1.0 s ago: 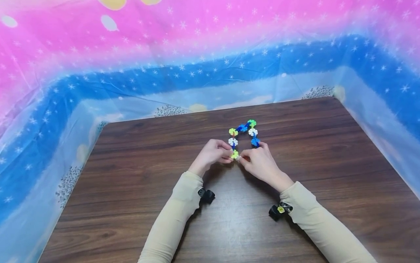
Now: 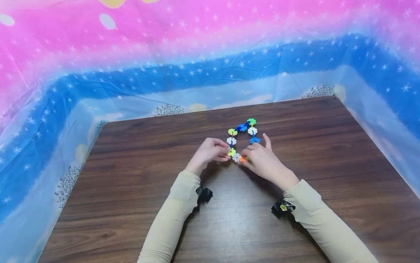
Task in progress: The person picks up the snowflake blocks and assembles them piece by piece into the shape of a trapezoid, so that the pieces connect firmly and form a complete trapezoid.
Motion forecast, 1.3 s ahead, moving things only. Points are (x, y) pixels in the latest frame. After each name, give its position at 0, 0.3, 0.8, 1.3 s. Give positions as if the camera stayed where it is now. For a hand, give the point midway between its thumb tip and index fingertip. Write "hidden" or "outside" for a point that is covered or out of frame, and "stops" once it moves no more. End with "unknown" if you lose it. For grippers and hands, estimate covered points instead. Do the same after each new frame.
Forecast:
right hand: (235, 160) (234, 160) (233, 160) (226, 159)

